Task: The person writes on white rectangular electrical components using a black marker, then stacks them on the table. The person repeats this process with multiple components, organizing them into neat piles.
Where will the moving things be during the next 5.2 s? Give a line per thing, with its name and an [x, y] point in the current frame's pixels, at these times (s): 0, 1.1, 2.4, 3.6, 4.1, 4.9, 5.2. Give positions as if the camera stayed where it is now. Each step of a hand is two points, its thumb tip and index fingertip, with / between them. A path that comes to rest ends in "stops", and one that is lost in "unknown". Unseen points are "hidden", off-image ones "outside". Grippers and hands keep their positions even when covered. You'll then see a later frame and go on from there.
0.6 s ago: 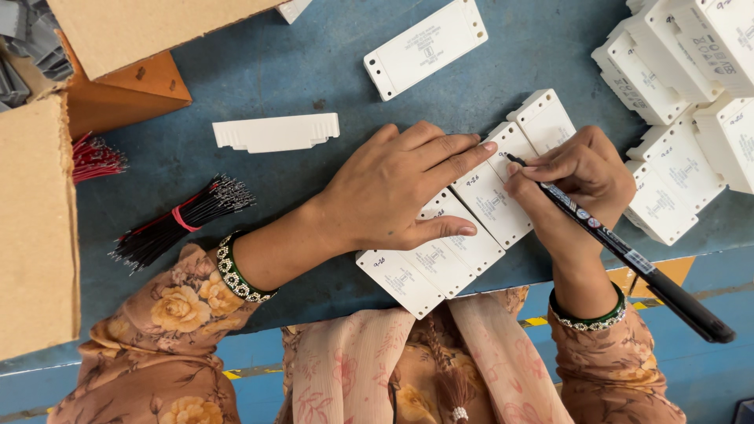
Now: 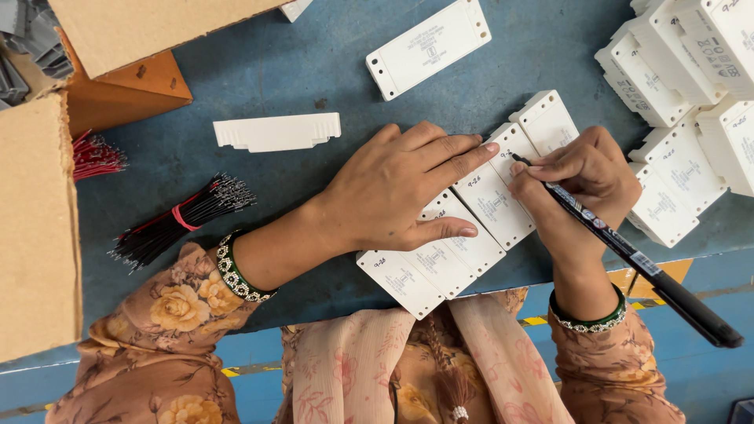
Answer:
black marker: [630, 253] [663, 221] [656, 224] [658, 226] stops
right hand: [518, 170]/[541, 186] [541, 143]/[564, 152] [538, 144]/[561, 157] [541, 142]/[565, 157] [543, 144]/[564, 158] stops

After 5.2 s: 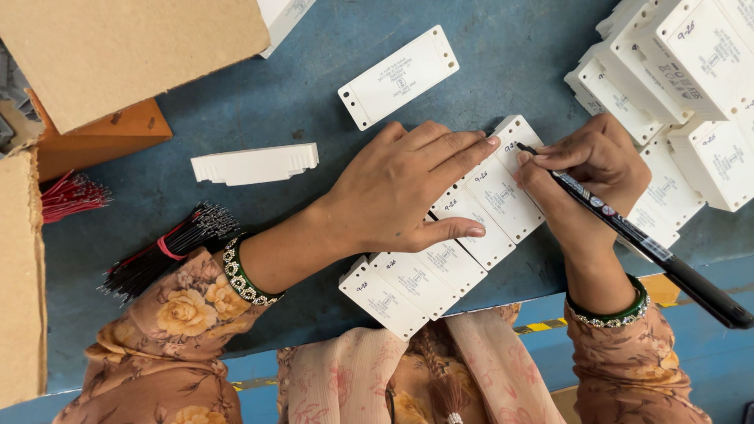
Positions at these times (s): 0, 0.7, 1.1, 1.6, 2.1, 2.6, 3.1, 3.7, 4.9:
black marker: [639, 237] [669, 232] [644, 286] [591, 291] [593, 307] [595, 311] [599, 306] [605, 296] [603, 287]
white rectangular component: [383, 299] [383, 299] [383, 299] [451, 265] [443, 245] [409, 293] [415, 259] [646, 170] [646, 170]
white rectangular component: [416, 281] [416, 281] [416, 281] [483, 250] [477, 238] [442, 296] [454, 271] [736, 157] [736, 157]
white rectangular component: [448, 259] [448, 259] [448, 259] [521, 238] [517, 237] [548, 310] stops
white rectangular component: [475, 226] [475, 226] [475, 226] [554, 209] [559, 220] [599, 281] stops
white rectangular component: [503, 200] [503, 200] [503, 200] [596, 185] [610, 201] [694, 350] stops
white rectangular component: [527, 152] [527, 152] [527, 152] [609, 106] [634, 113] [664, 142] [664, 142] hidden hidden
white rectangular component: [254, 164] [254, 164] [254, 164] [254, 164] [254, 164] [254, 164] [254, 164] [254, 164] [279, 176]
left hand: [483, 239]/[490, 137] [484, 234]/[490, 134] [412, 331]/[503, 241] [443, 290]/[501, 227] [506, 245]/[487, 165] [453, 277]/[440, 246] [455, 257]/[444, 194] [607, 28]/outside [297, 198]/[286, 164]
right hand: [522, 157]/[543, 171] [596, 138]/[609, 144] [677, 230]/[649, 172] [618, 222]/[588, 221] [630, 241]/[606, 238] [636, 250]/[611, 245] [633, 241]/[609, 239] [639, 229]/[614, 229] [624, 219]/[615, 228]

